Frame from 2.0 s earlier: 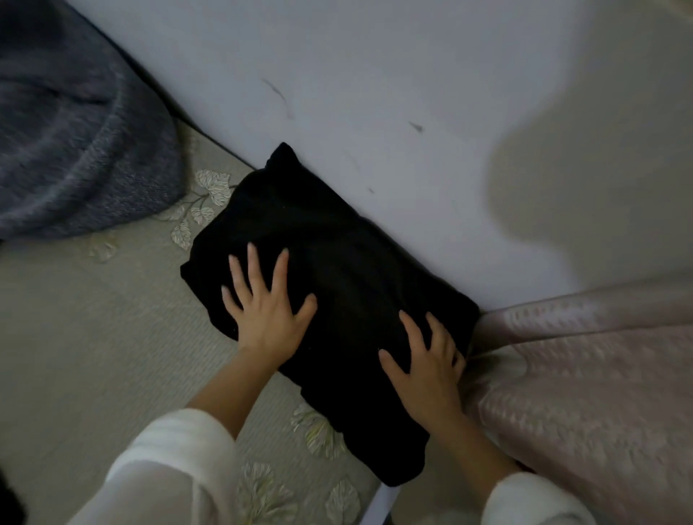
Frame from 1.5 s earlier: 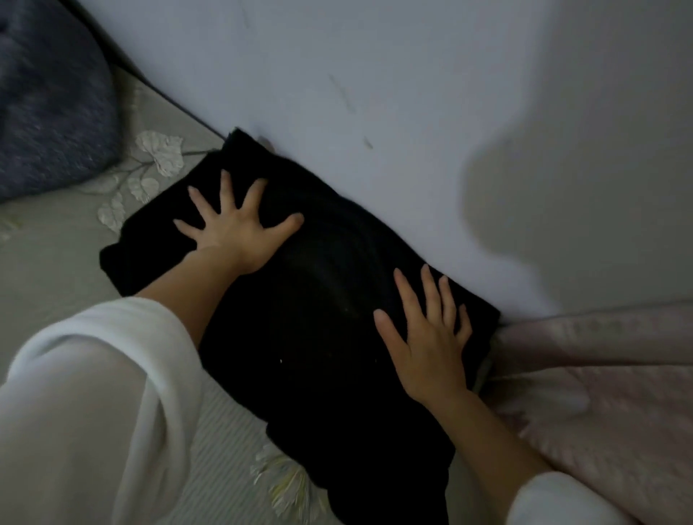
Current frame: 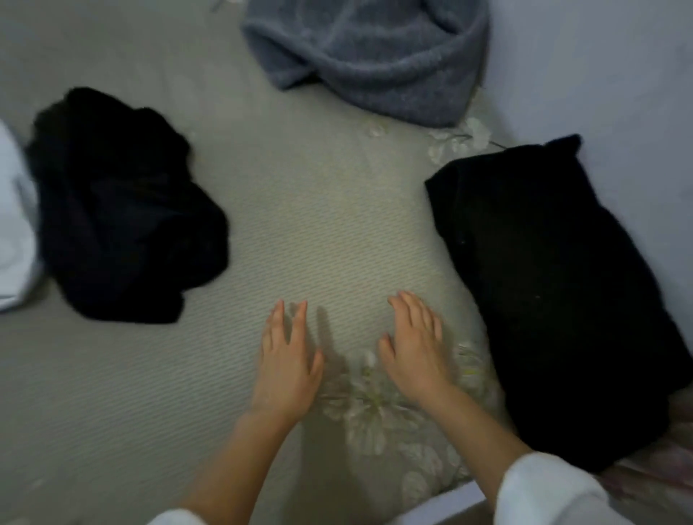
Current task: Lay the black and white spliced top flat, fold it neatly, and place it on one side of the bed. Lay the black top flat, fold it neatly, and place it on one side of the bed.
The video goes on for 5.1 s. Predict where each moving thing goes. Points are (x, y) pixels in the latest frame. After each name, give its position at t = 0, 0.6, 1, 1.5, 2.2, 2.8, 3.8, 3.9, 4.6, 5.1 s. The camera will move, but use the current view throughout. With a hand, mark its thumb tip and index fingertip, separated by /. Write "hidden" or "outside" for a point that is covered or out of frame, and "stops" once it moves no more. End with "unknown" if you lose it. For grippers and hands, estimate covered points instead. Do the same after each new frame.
black long-sleeved top: (125, 211) (125, 211) (120, 233) (56, 408) hidden hidden hidden hidden hidden hidden
left hand: (320, 341)/(298, 296) (99, 330)/(67, 283) (111, 336)/(119, 317) outside unknown
right hand: (385, 339)/(388, 312) (155, 263)/(163, 215) (181, 294)/(178, 270) (159, 465)/(156, 456) unknown

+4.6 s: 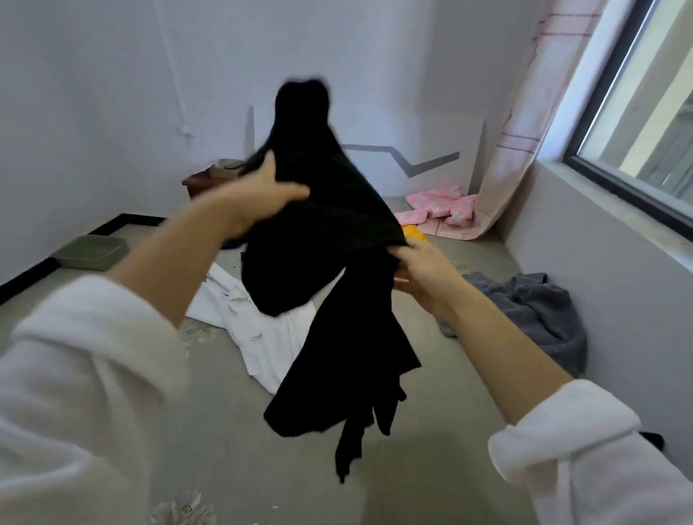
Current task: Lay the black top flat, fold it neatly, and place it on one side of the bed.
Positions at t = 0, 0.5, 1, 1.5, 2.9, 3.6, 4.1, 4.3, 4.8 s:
black long-sleeved top: (341, 260) (376, 369) (366, 328) (364, 330) (397, 372) (392, 344) (358, 377) (365, 372) (400, 398)
left hand: (320, 185)/(275, 151) (345, 337)/(350, 350) (331, 246)/(335, 275) (243, 224)/(256, 234) (369, 348)/(372, 324) (362, 216)/(377, 229) (356, 216)/(363, 229) (322, 205)/(328, 214) (380, 288)/(385, 296)
right hand: (382, 246)/(371, 242) (409, 258)/(403, 261) (426, 288)/(422, 294) (491, 318)/(488, 310) (408, 235)/(393, 240) (443, 259)/(437, 257) (390, 316)/(398, 306) (401, 303)/(389, 291) (403, 300)/(402, 288)

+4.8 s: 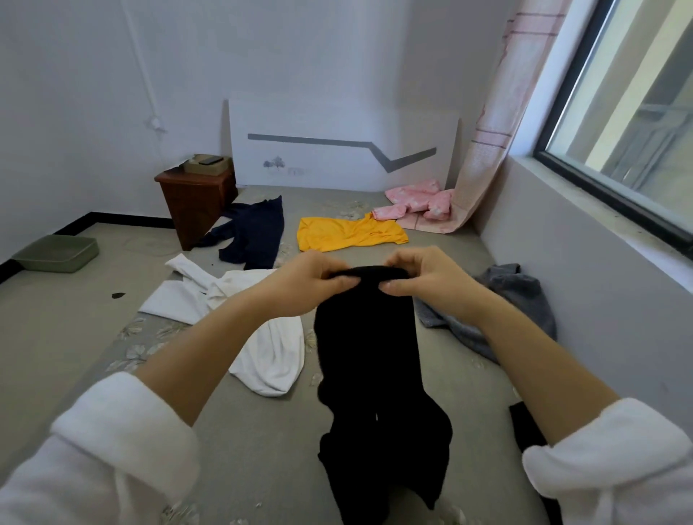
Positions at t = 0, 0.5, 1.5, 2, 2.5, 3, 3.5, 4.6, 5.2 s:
black long-sleeved top: (377, 384) (347, 358) (346, 322) (352, 292) (329, 424) (336, 448) (335, 471) (330, 417) (330, 405)
left hand: (356, 278)/(361, 285) (339, 214)/(352, 217) (217, 258)/(216, 254) (224, 293)/(236, 270) (227, 513)/(238, 497) outside outside (281, 333)/(279, 335) (273, 324)/(274, 329)
right hand: (378, 289)/(377, 277) (403, 369)/(407, 365) (492, 270)/(487, 280) (506, 296)/(490, 284) (460, 512)/(445, 499) outside outside (412, 354)/(411, 355) (418, 355)/(417, 357)

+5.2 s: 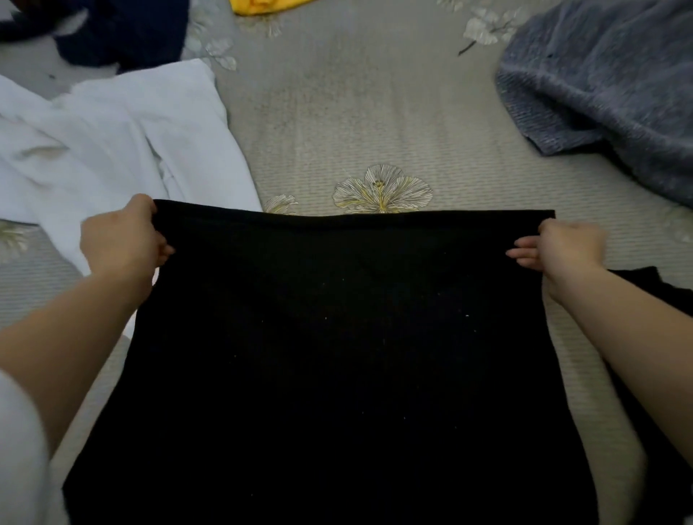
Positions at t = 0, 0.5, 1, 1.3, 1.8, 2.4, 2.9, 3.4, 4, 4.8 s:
black long-sleeved top: (341, 373) (351, 424) (351, 424) (358, 463) outside outside outside (360, 500) (374, 511) (350, 509)
left hand: (149, 210)/(159, 222) (401, 397)/(389, 340) outside/(535, 503) outside/(552, 524) outside outside outside (376, 485)/(377, 456) (363, 380)/(365, 330) (246, 439)/(226, 397)
right hand: (541, 231)/(532, 235) (497, 334)/(503, 289) (601, 438)/(604, 378) (685, 445)/outside outside outside outside outside outside outside/(435, 503)

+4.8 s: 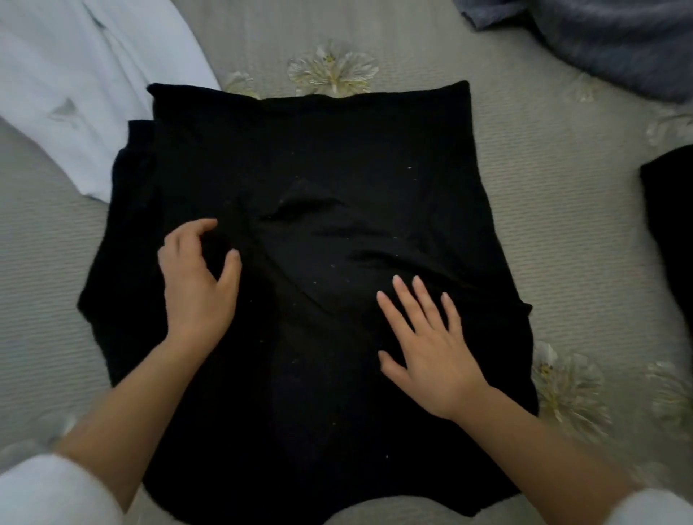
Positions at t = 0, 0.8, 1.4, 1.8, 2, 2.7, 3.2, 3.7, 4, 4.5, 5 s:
black long-sleeved top: (319, 298) (292, 315) (290, 304) (289, 304) (299, 305) (281, 317) (287, 302) (316, 310) (299, 308) (340, 289) (336, 301)
left hand: (231, 248)/(210, 217) (23, 257)/(35, 279) (77, 296)/(70, 287) (133, 301)/(129, 308) (150, 316)/(143, 294) outside (224, 338)/(217, 303) (270, 418)/(258, 359) (261, 399)/(252, 352) (257, 365)/(232, 320) (258, 369)/(231, 325)
right hand: (379, 349)/(382, 288) (263, 358)/(267, 271) (257, 362)/(263, 271) (262, 366)/(266, 275) (259, 367)/(265, 274) (273, 362)/(282, 276) (316, 329)/(307, 304) (298, 252)/(330, 250) (316, 185)/(326, 187) (450, 196)/(452, 182) (398, 258)/(436, 205)

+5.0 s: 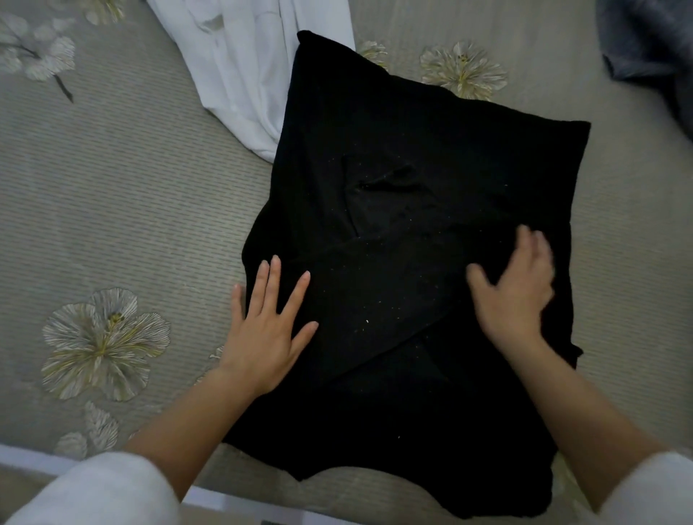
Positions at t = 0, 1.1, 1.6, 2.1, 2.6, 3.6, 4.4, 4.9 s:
black long-sleeved top: (406, 281) (413, 267) (391, 381) (411, 326) (402, 300) (405, 299) (386, 292) (333, 270)
left hand: (314, 317)/(302, 270) (303, 391)/(318, 382) (253, 501)/(257, 495) (307, 238)/(315, 230) (319, 181)/(302, 149) (437, 356)/(428, 302) (409, 319)/(421, 308) (203, 282)/(248, 278)
right hand: (475, 263)/(531, 226) (521, 445)/(491, 400) outside (566, 303)/(572, 293) (537, 253)/(575, 243) (564, 364)/(583, 351) (522, 338)/(489, 303) (235, 290)/(256, 230)

